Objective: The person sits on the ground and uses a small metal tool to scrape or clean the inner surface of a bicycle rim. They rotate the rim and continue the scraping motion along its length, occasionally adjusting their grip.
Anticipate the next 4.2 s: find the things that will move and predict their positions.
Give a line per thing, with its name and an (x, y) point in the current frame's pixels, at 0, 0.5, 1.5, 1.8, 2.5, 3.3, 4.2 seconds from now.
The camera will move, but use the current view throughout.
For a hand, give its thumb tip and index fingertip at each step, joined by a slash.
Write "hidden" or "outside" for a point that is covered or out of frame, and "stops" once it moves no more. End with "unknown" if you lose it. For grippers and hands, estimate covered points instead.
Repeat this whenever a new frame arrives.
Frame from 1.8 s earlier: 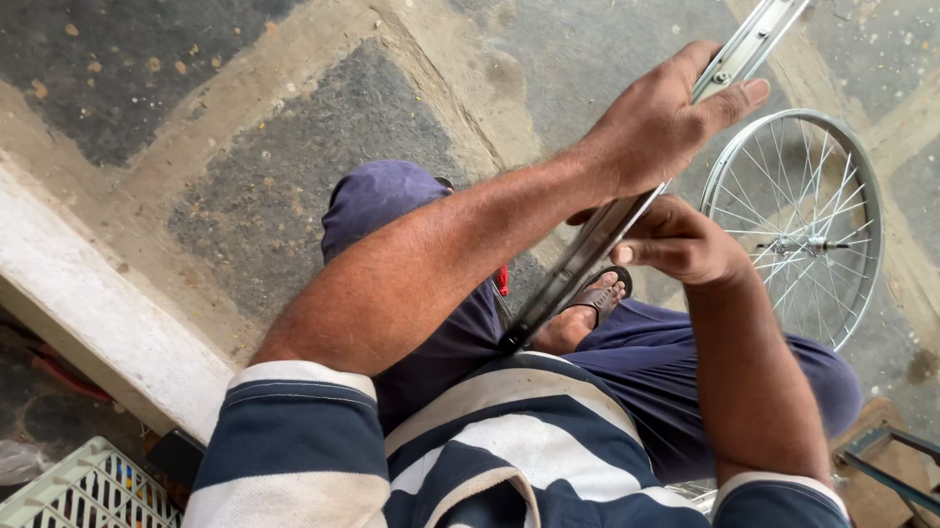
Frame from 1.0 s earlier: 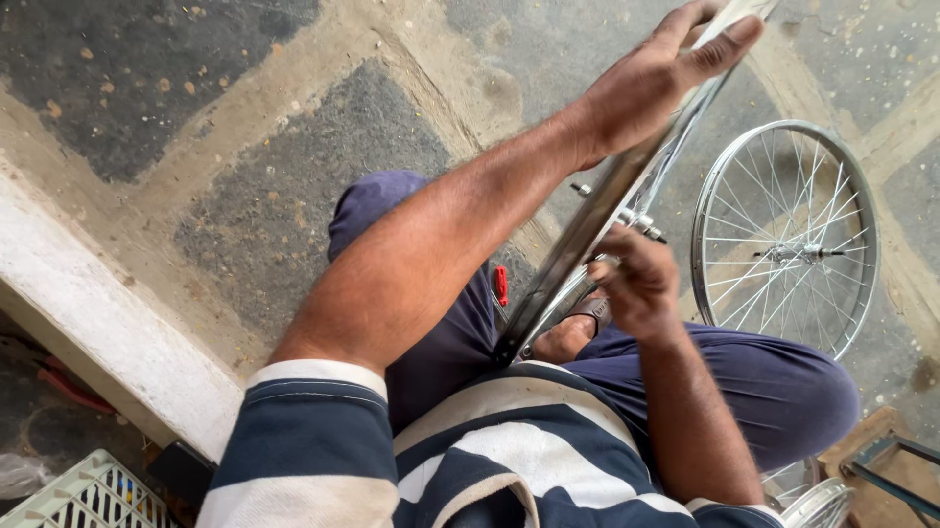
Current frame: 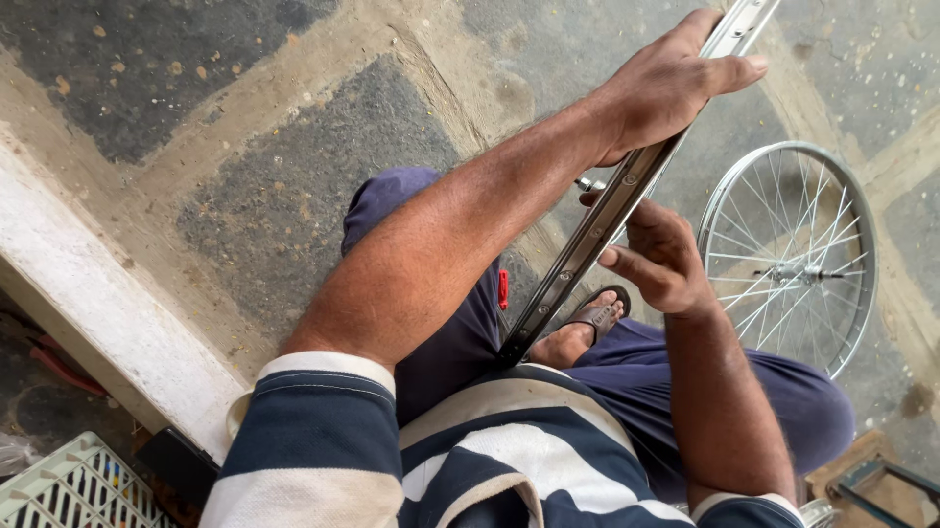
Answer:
small round metal spoke tool: (625, 241) (611, 242) (603, 242) (610, 242) (609, 254) hidden (618, 257)
left hand: (759, 68)/(733, 9) (751, 71)/(716, 25) (734, 80)/(702, 38) (750, 80)/(719, 34) (749, 103)/(722, 57) (744, 100)/(723, 47) (756, 95)/(734, 44)
right hand: (605, 251)/(597, 203) (580, 240)/(607, 228) (580, 265)/(594, 236) (611, 265)/(576, 229) (569, 260)/(560, 225) (602, 244)/(587, 210) (582, 219)/(625, 226)

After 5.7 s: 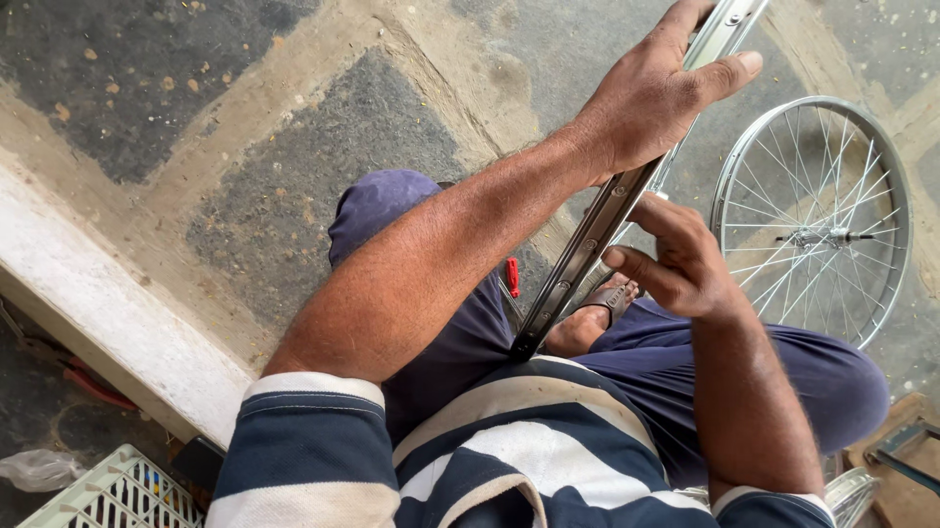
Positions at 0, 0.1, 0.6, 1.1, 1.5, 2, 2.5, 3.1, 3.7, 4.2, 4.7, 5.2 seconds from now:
small round metal spoke tool: hidden hidden hidden (619, 246) hidden hidden hidden (661, 217) (637, 224) (616, 246) hidden hidden
left hand: (744, 75)/(724, 2) (751, 73)/(730, 1) (756, 65)/(730, 3) (761, 63)/outside (748, 64)/outside (759, 67)/outside (765, 56)/outside (736, 77)/(721, 105) (741, 79)/(709, 121) (735, 87)/(714, 25) (731, 73)/(703, 28) (736, 67)/(715, 41)
right hand: (605, 252)/(596, 206) (606, 247)/(584, 219) (601, 232)/(583, 207) (565, 223)/(616, 229) (608, 245)/(592, 204) (599, 272)/(600, 204) (567, 234)/(617, 233) (669, 247)/(676, 226) (594, 217)/(627, 203) (627, 256)/(613, 214) (574, 243)/(590, 212) (556, 230)/(554, 200)

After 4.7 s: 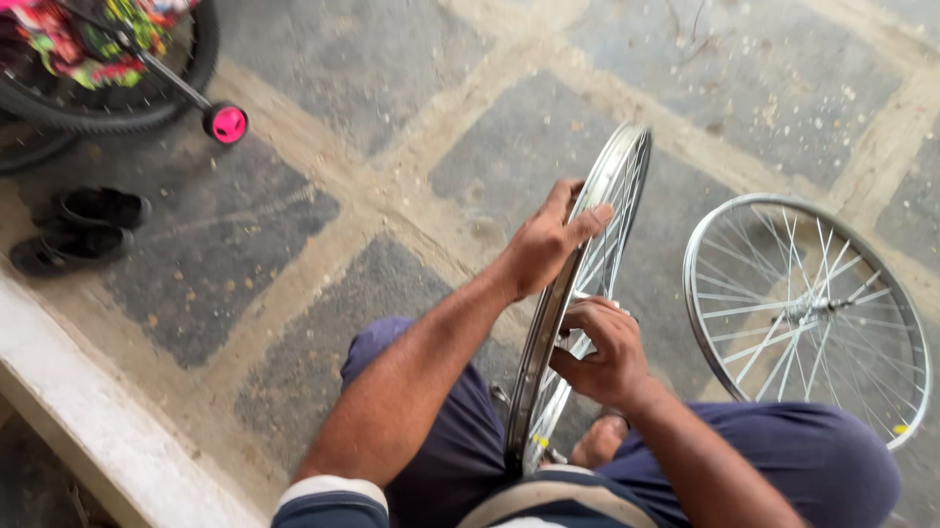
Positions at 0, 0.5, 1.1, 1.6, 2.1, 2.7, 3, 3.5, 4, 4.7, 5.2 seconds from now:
silver spoked bicycle wheel: (577, 301) (581, 299) (583, 294) (595, 293) (599, 298) (581, 288) (582, 288) (578, 289) (588, 296) (593, 290) (601, 284)
small round metal spoke tool: hidden hidden hidden hidden (588, 346) (568, 375) (593, 322) (596, 321) (593, 326) (588, 332) hidden
left hand: (604, 208)/(590, 184) (609, 204)/(603, 190) (619, 205)/(608, 184) (630, 214)/(627, 189) (634, 215)/(632, 197) (597, 204)/(617, 197) (605, 205)/(622, 232) (607, 203)/(611, 238) (607, 205)/(592, 188) (615, 208)/(614, 207) (621, 207)/(626, 213)
right hand: (547, 348)/(549, 320) (528, 340)/(521, 317) (554, 333)/(566, 313) (586, 337)/(558, 323) (539, 345)/(581, 331) (565, 384)/(569, 369) (590, 334)/(598, 311) (569, 311)/(586, 297) (574, 321)/(597, 311) (562, 343)/(585, 322) (561, 315)/(583, 293)

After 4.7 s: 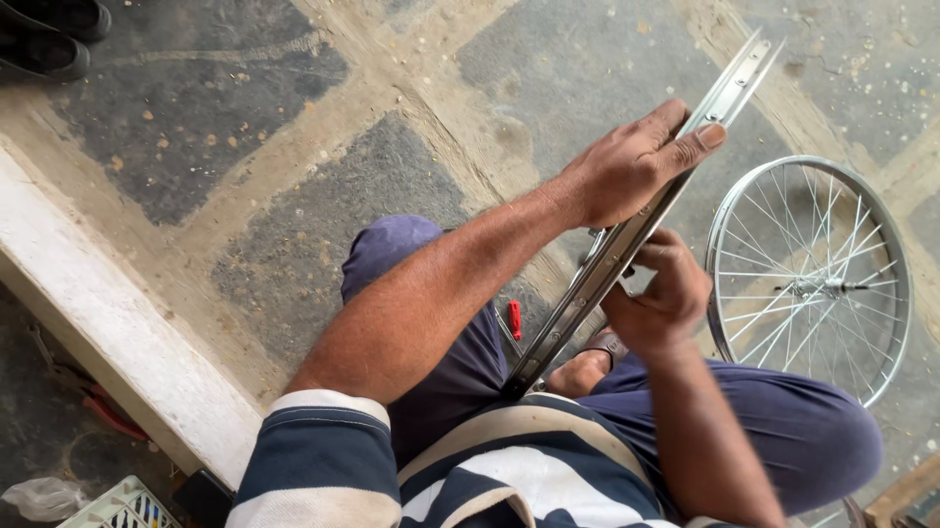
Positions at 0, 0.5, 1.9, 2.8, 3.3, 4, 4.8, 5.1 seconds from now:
silver spoked bicycle wheel: (639, 223) (651, 219) (655, 222) (658, 235) (650, 234) (655, 229) stops
small round metal spoke tool: (626, 270) hidden hidden hidden (641, 282) hidden hidden hidden
left hand: (709, 131)/(691, 129) (717, 132)/(703, 140) (728, 145)/(712, 134) (727, 162)/(702, 132) (721, 159)/(706, 160) (741, 159)/(727, 137) (733, 155)/(726, 122) (725, 153)/(719, 126)
right hand: (593, 275)/(626, 259) (603, 246)/(640, 228) (657, 286)/(624, 260) (635, 299)/(608, 256) (590, 261)/(632, 256) (636, 301)/(623, 263) (642, 268)/(621, 251) (608, 257)/(643, 248)

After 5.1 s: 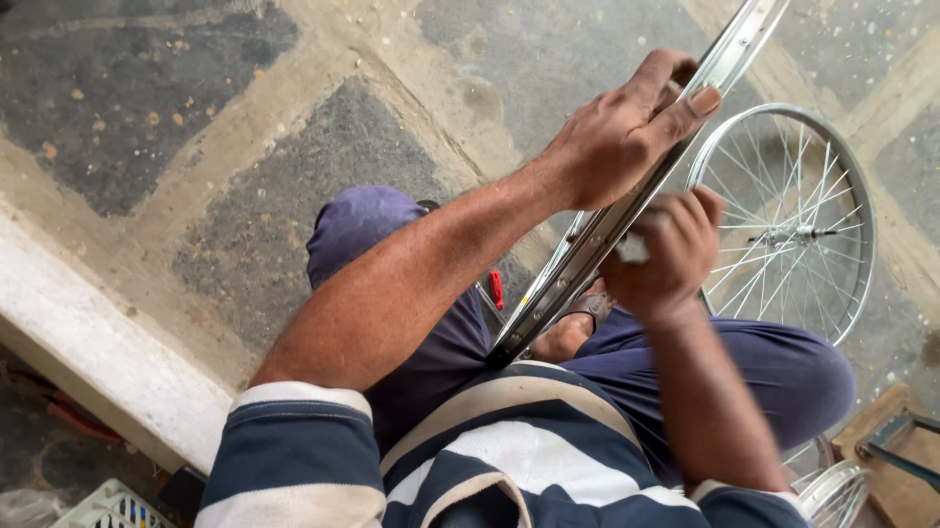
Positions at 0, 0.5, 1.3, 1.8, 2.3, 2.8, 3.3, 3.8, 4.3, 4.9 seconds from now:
silver spoked bicycle wheel: (632, 191) (634, 197) (618, 191) (615, 187) (615, 190) (613, 199) (617, 196) (630, 189) stops
small round metal spoke tool: hidden hidden (598, 266) (605, 254) (614, 239) (593, 249) hidden hidden hidden hidden
left hand: (703, 110)/(695, 79) (711, 116)/(702, 73) (691, 94)/(670, 105) (691, 91)/(667, 130) (698, 104)/(659, 138) (685, 118)/(665, 60) (681, 118)/(664, 63) (706, 117)/(694, 57) (699, 108)/(679, 48) (710, 109)/(692, 50)
right hand: (585, 227)/(620, 216) (621, 249)/(601, 223) (579, 278)/(581, 263) (619, 208)/(597, 199) (571, 214)/(605, 225) (597, 262)/(574, 225) (551, 242)/(564, 225) (575, 240)/(588, 207) (605, 239)/(593, 212) (593, 240)/(601, 220)

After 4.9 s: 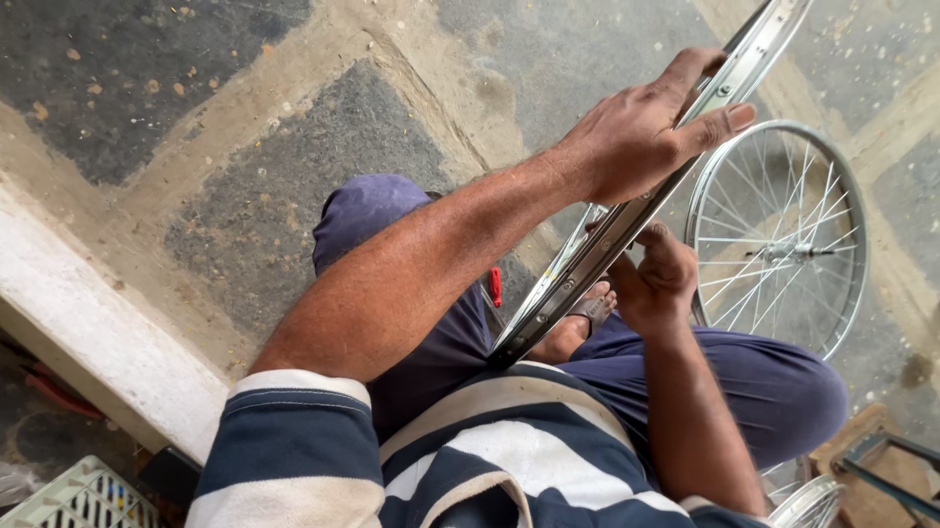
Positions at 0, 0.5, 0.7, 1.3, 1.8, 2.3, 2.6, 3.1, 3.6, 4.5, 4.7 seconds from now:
silver spoked bicycle wheel: (646, 191) (649, 192) (649, 191) (648, 192) (649, 192) (646, 193) (632, 198) (630, 194) (630, 196) (626, 185) (625, 189)
small round metal spoke tool: hidden (636, 255) (635, 252) (624, 268) (613, 277) (602, 286) (596, 291) (606, 233) (588, 238) (595, 251) hidden
left hand: (743, 120)/(725, 59) (742, 122)/(718, 57) (732, 123)/(714, 60) (739, 129)/(720, 55) (732, 134)/(710, 70) (732, 133)/(710, 65) (728, 67)/(704, 68) (709, 99)/(658, 98) (702, 118)/(683, 38) (729, 106)/(701, 37) (732, 115)/(707, 41)
right hand: (609, 244)/(618, 225) (575, 233)/(622, 221) (593, 236)/(619, 229) (593, 231)/(629, 242) (615, 265)/(603, 230) (605, 257)/(616, 239) (570, 304)/(571, 290) (592, 239)/(601, 211) (577, 219)/(591, 234) (562, 243)/(565, 221) (556, 233)/(557, 220)

